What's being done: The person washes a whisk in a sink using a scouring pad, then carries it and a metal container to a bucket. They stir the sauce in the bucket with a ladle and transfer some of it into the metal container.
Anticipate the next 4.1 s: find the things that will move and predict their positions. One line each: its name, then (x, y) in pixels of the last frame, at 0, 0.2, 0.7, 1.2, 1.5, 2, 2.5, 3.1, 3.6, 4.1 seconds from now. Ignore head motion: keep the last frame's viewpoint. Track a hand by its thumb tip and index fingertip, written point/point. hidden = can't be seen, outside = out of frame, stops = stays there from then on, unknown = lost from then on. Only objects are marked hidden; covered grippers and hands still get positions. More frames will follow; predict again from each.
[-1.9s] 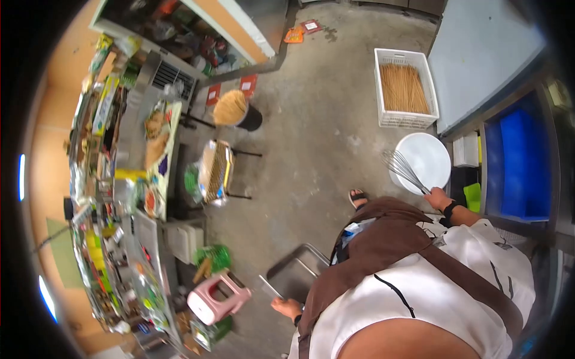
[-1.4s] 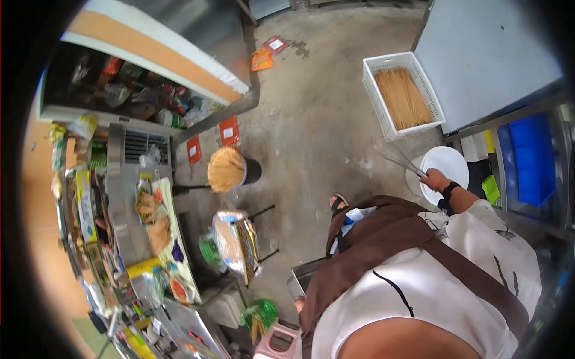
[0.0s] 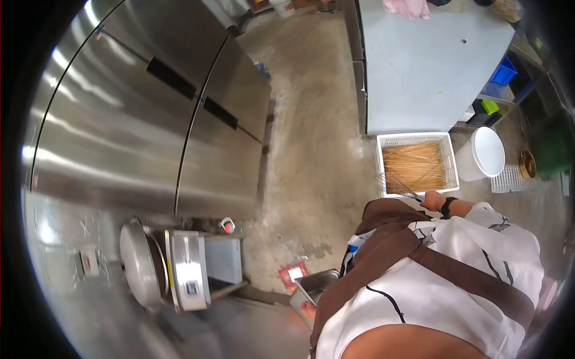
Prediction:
steel wire whisk: (402, 188) (388, 185) (337, 112) (324, 71) (327, 57) (320, 14) (311, 1) outside outside outside
rectangular steel container: (316, 289) (285, 244) (259, 97) (257, 47) (266, 31) (257, 21) (262, 9) outside (265, 0) (282, 2)
left hand: (314, 304)/(309, 303) (281, 255)/(277, 252) (241, 115)/(240, 112) (244, 54)/(243, 53) (252, 36)/(251, 34) (245, 26)/(245, 25) (252, 11)/(251, 11) outside/(252, 0) (259, 0)/(258, 1) (275, 2)/(275, 3)
right hand: (419, 205)/(429, 205) (404, 199)/(414, 199) (346, 121)/(354, 124) (323, 76)/(330, 82) (323, 60)/(329, 64) (318, 13)/(322, 15) outside/(313, 1) outside outside outside

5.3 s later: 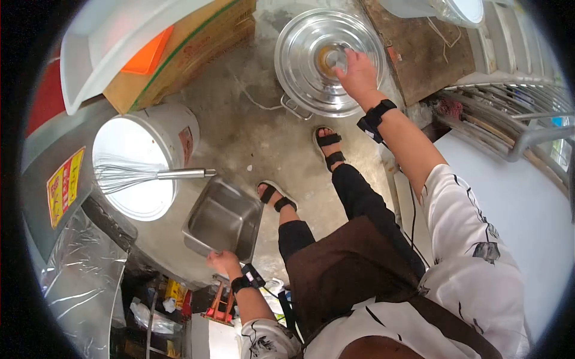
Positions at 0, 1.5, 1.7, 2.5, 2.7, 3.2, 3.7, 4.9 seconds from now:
rectangular steel container: (224, 220) hidden (275, 145) (294, 161) (294, 159) (292, 153) stops
steel stockpot: (319, 90) (319, 90) (319, 90) (329, 64) (330, 65) (335, 69) (335, 82) (329, 100)

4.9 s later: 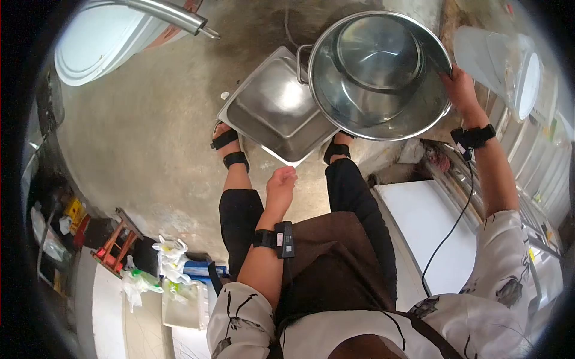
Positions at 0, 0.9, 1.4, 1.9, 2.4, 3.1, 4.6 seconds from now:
rectangular steel container: (278, 106) (278, 106) (273, 111) (265, 117) stops
steel stockpot: (380, 76) (366, 82) (362, 81) (359, 81) (353, 85) (351, 88) (371, 75)
left hand: (292, 176)/(292, 169) (280, 173)/(274, 168) (258, 141)/(251, 140) (246, 146)/(239, 149) stops
right hand: (442, 72)/(443, 69) (431, 83)/(431, 75) (426, 78)/(427, 74) (424, 81)/(425, 77) (416, 84)/(418, 82) (413, 92)/(414, 89) (432, 75)/(433, 71)

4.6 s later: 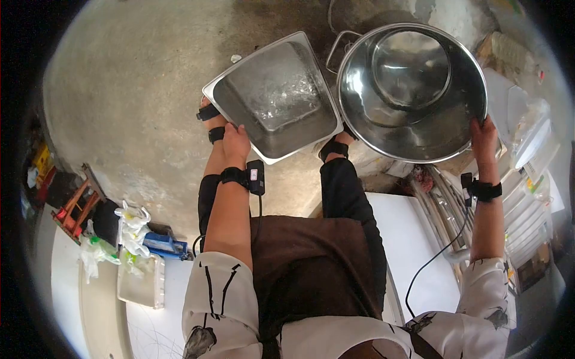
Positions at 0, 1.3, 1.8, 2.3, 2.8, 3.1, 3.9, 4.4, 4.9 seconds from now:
rectangular steel container: (272, 98) (274, 96) (273, 97) (269, 97) (275, 96) (282, 96) (293, 107) (298, 107) (372, 161)
steel stockpot: (411, 92) (410, 93) (404, 94) (393, 95) (412, 92) (431, 90) (441, 86) stops
left hand: (243, 126)/(235, 128) (242, 125)/(234, 126) (241, 126)/(234, 128) (243, 126)/(234, 128) (241, 126)/(232, 127) (238, 120)/(218, 108) (234, 70)/(233, 59) (237, 68)/(239, 59) (303, 129)/(304, 113)
right hand: (472, 118)/(474, 114) (472, 118)/(473, 112) (468, 120)/(470, 113) (459, 123)/(461, 122) (476, 112)/(480, 108) (485, 104)/(488, 101) (457, 154)/(456, 152) (315, 138)/(319, 137) (380, 180)/(380, 177)

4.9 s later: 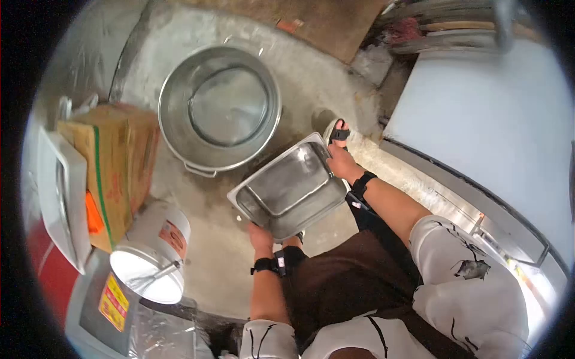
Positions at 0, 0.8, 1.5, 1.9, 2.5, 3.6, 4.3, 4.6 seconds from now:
rectangular steel container: (289, 188) (373, 62) outside (317, 0) outside stops
white bucket lid with plastic wrap: (166, 28) (166, 28) (166, 28) (166, 28) outside outside hidden hidden
left hand: (262, 225)/(256, 218) (326, 120)/(317, 118) (283, 20)/(282, 19) (288, 37)/(286, 39) outside unknown
right hand: (330, 159)/(330, 154) (410, 41)/(407, 39) outside outside outside unknown

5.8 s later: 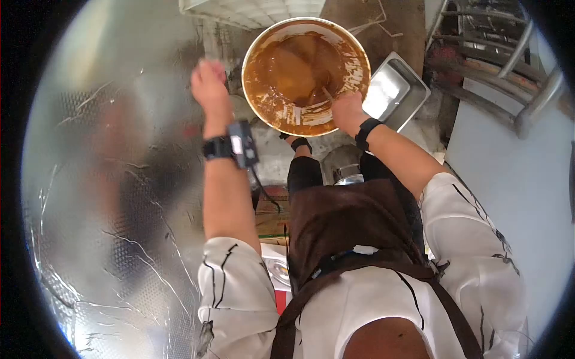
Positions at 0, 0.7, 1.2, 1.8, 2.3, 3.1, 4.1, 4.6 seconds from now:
white bucket of brown sauce: (305, 77) (300, 78) (298, 76) (296, 74) (297, 74) (304, 76) (328, 88) (327, 88)
sauce-coated ladle: (325, 92) (303, 92) (315, 85) (307, 75) (286, 67) (289, 59) (353, 99) (421, 136)
left hand: (211, 63)/(219, 65) (245, 93)/(247, 94) (244, 92)/(245, 94) (245, 91)/(244, 93) (246, 91)/(244, 92) (246, 92)/(249, 95) (285, 125)/(287, 126) (288, 120)/(286, 120)
right hand: (342, 117)/(343, 112) (317, 108)/(323, 108) (331, 100)/(335, 101) (314, 80)/(319, 80) (300, 72)/(303, 74) (320, 81)/(327, 88) (385, 134)/(388, 139) (440, 178)/(440, 181)

